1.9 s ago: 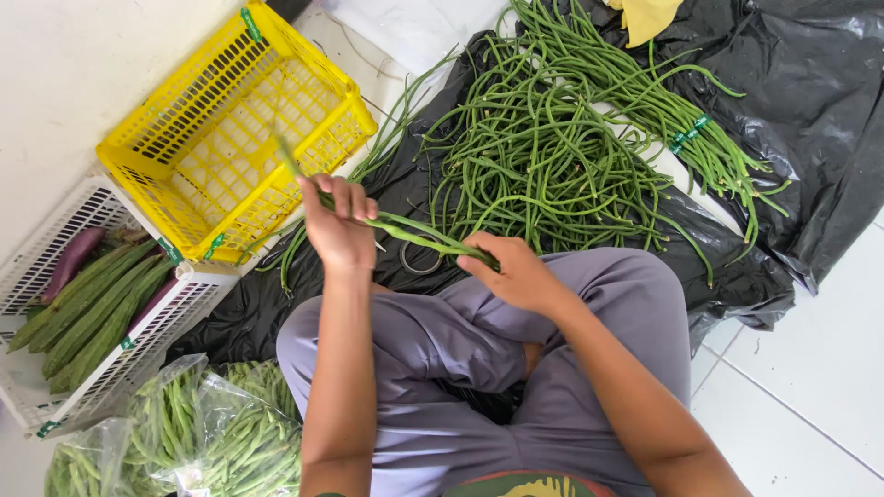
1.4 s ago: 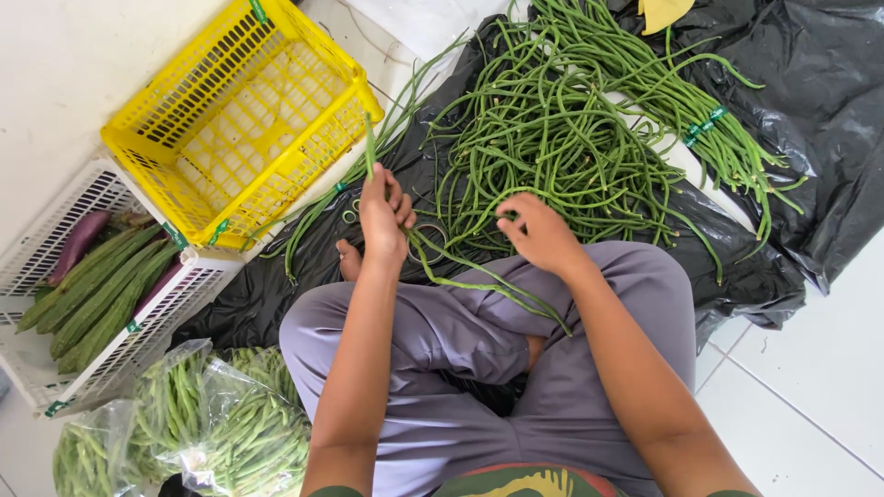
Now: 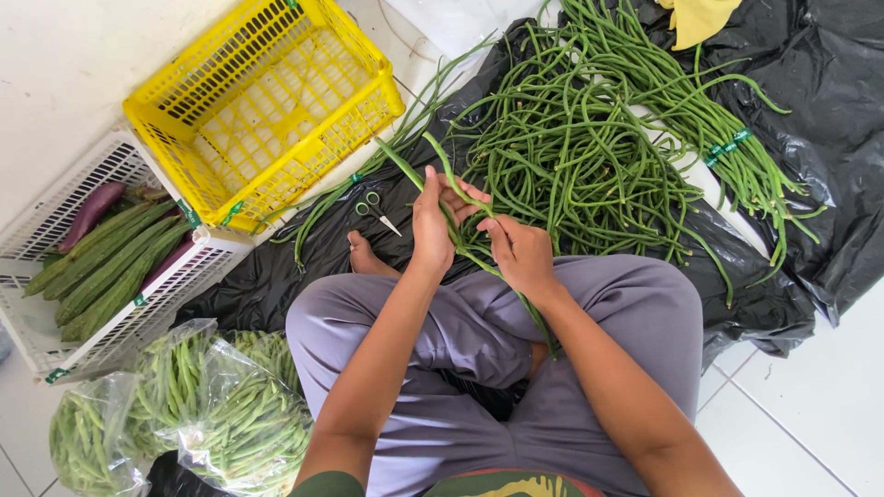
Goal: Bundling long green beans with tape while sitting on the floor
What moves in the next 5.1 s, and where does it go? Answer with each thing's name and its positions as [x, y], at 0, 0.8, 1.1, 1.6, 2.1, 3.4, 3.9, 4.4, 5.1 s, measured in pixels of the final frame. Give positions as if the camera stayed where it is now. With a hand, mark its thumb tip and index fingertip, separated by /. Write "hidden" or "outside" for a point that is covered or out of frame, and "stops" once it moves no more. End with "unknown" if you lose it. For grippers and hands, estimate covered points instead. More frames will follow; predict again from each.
bunch of long green beans: [457, 243] [436, 230] [423, 224] [439, 245] [477, 260] [463, 246] stops
left hand: [429, 173]/[467, 187] [362, 164]/[393, 184] [341, 161]/[371, 182] [400, 157]/[407, 175] [490, 178]/[489, 206] [448, 157]/[476, 163] [443, 159]/[471, 170] [444, 160]/[467, 173] [416, 161]/[435, 185]
right hand: [492, 218]/[480, 227] [443, 265]/[451, 279] [446, 271]/[442, 280] [460, 320]/[457, 330] [565, 218]/[587, 191] [492, 249]/[483, 248] [476, 255]/[473, 253] [476, 252]/[476, 248] [449, 272]/[445, 261]

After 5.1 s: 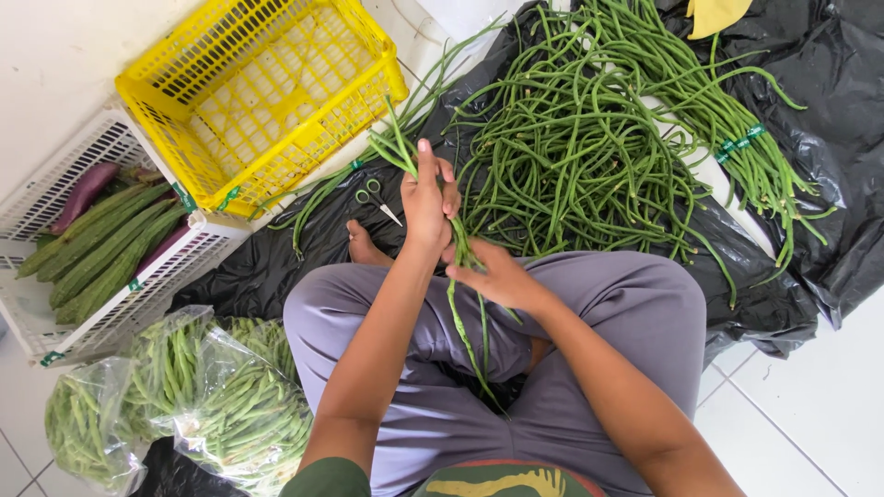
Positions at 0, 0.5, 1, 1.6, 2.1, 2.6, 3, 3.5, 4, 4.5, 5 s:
bunch of long green beans: [459, 239] [462, 220] [459, 246] [465, 251] [468, 253] [466, 252] [463, 257] [463, 256] [466, 254] [465, 256] [474, 257]
left hand: [418, 152]/[437, 178] [423, 139]/[440, 161] [441, 153]/[452, 171] [472, 165]/[472, 189] [478, 166]/[485, 194] [475, 165]/[483, 199] [474, 166]/[482, 199] [471, 166]/[481, 193] [502, 174]/[509, 164] [504, 194]/[519, 181] [500, 184]/[511, 169]
right hand: [449, 268]/[445, 255] [467, 259]/[462, 261] [475, 289]/[471, 286] [569, 185]/[570, 159] [538, 170]/[534, 164] [562, 165]/[567, 151] [546, 193]/[567, 177] [550, 201]/[548, 190] [509, 230]/[508, 184] [507, 204]/[514, 197] [541, 190]/[536, 202]

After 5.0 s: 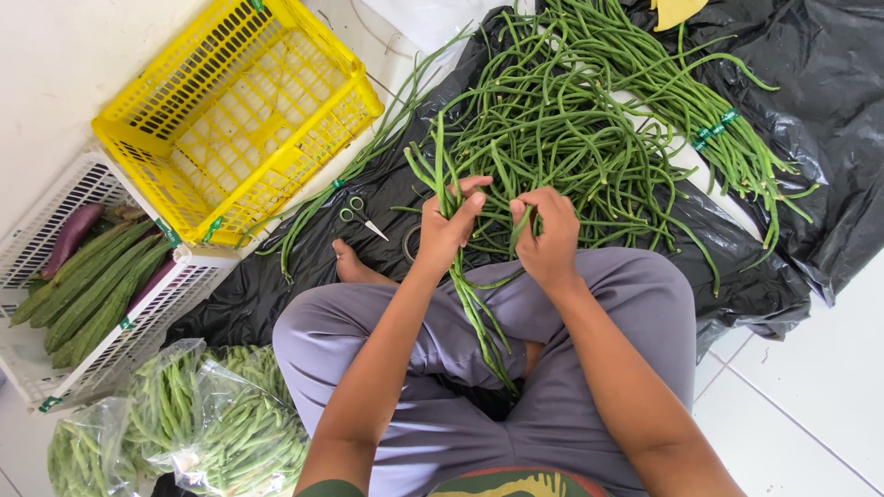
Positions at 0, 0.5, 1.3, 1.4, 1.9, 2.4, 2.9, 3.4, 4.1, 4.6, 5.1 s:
bunch of long green beans: [457, 269] [459, 269] [418, 249] [421, 253] [374, 233] [391, 220] [428, 249] [420, 259] [405, 259] [406, 257] [431, 255]
left hand: [475, 194]/[486, 178] [469, 187]/[484, 200] [364, 165]/[389, 191] [363, 166]/[388, 198] [258, 170]/[297, 189] [302, 154]/[341, 161] [421, 197]/[421, 183] [407, 178]/[434, 193] [373, 167]/[399, 175] [390, 170]/[414, 187] [435, 171]/[466, 183]
right hand: [516, 198]/[512, 210] [490, 199]/[493, 219] [479, 262]/[479, 199] [439, 302]/[445, 209] [420, 293]/[418, 257] [421, 281]/[426, 306] [457, 288]/[443, 293] [476, 282]/[467, 267] [486, 252]/[486, 251] [629, 198]/[620, 201] [474, 254]/[465, 238]

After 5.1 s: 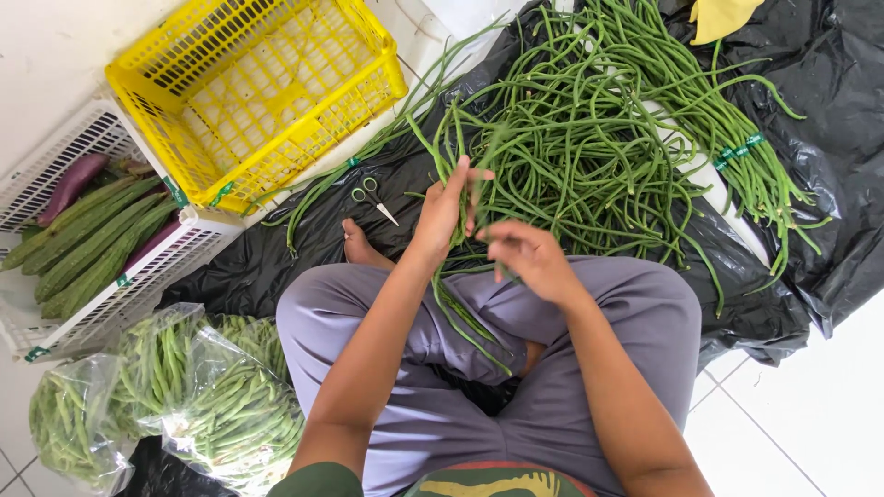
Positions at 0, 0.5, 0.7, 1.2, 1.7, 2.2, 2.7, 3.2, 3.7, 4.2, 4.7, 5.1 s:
bunch of long green beans: [447, 246] [450, 228] [450, 226] [488, 233] [484, 222] [484, 222] [437, 213] [447, 227] [413, 237] [422, 245] [432, 251] [441, 242]
left hand: [463, 160]/[491, 177] [448, 151]/[469, 150] [455, 154]/[472, 160] [532, 201]/[526, 252] [494, 184]/[518, 199] [491, 185]/[512, 190] [395, 140]/[413, 148] [397, 143]/[417, 152] [369, 123]/[389, 151] [389, 134]/[400, 163] [438, 149]/[440, 181] [450, 153]/[453, 182]
right hand: [492, 249]/[485, 232] [489, 339]/[484, 331] [492, 324]/[485, 300] [531, 183]/[529, 181] [510, 215]/[510, 220] [507, 219]/[514, 202] [488, 289]/[472, 211] [443, 258]/[438, 278] [442, 311]/[438, 314] [459, 340]/[461, 344] [525, 204]/[521, 195] [541, 195]/[547, 185]

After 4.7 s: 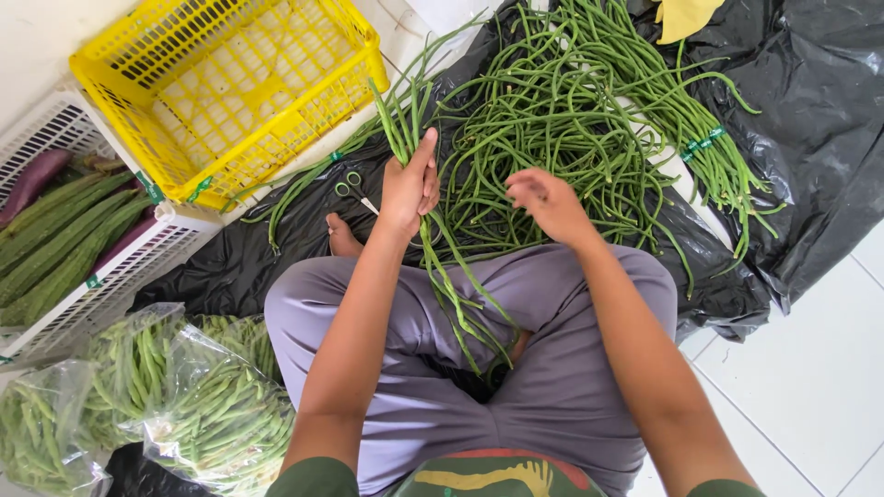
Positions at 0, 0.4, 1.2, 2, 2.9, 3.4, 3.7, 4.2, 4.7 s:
bunch of long green beans: [425, 235] [434, 226] [448, 231] [464, 234] [463, 237] [454, 239] [454, 239] [422, 221] [412, 230]
left hand: [430, 134]/[432, 166] [442, 138]/[445, 167] [471, 146]/[488, 151] [501, 178]/[508, 175] [467, 153]/[496, 170] [425, 140]/[459, 153] [437, 147]/[461, 168] [369, 127]/[395, 150] [351, 130]/[375, 145]
right hand: [513, 189]/[508, 181] [526, 183]/[531, 173] [561, 182]/[573, 181] [551, 173]/[501, 174] [587, 171]/[554, 173] [493, 258]/[477, 252] [487, 252]/[469, 248] [498, 307]/[482, 300] [447, 330]/[469, 254]

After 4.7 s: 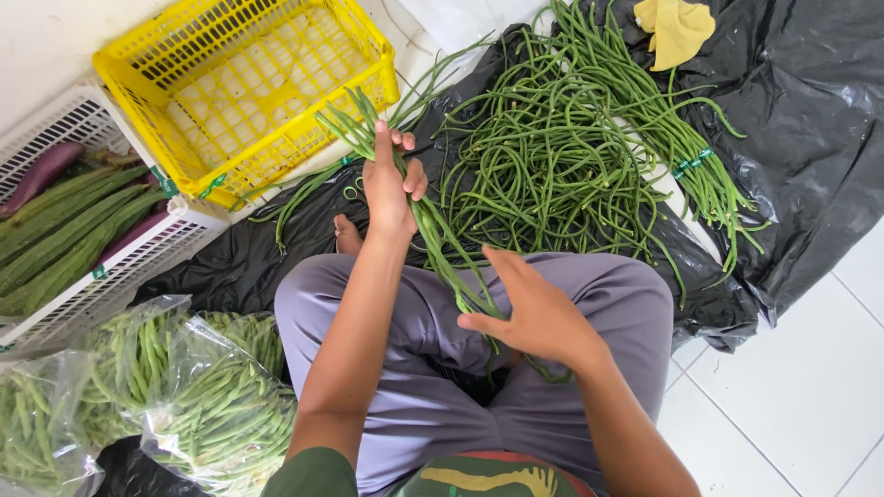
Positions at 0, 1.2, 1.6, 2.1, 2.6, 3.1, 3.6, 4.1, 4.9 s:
bunch of long green beans: [425, 225] [414, 208] [454, 202] [454, 241] [466, 264] stops
left hand: [373, 128]/[395, 143] [324, 103]/[351, 126] [335, 111]/[357, 130] [426, 150]/[429, 173] [476, 173]/[463, 198] [482, 174]/[472, 200] [476, 170]/[473, 195] [470, 166]/[483, 181] [473, 167]/[484, 171]
right hand: [460, 316]/[480, 248] [435, 271]/[439, 273] [549, 268]/[559, 242] [522, 342]/[533, 329] [449, 269]/[471, 228] [511, 233]/[506, 212] [505, 218]/[505, 211] [522, 196]/[517, 189] [514, 201]/[514, 203]

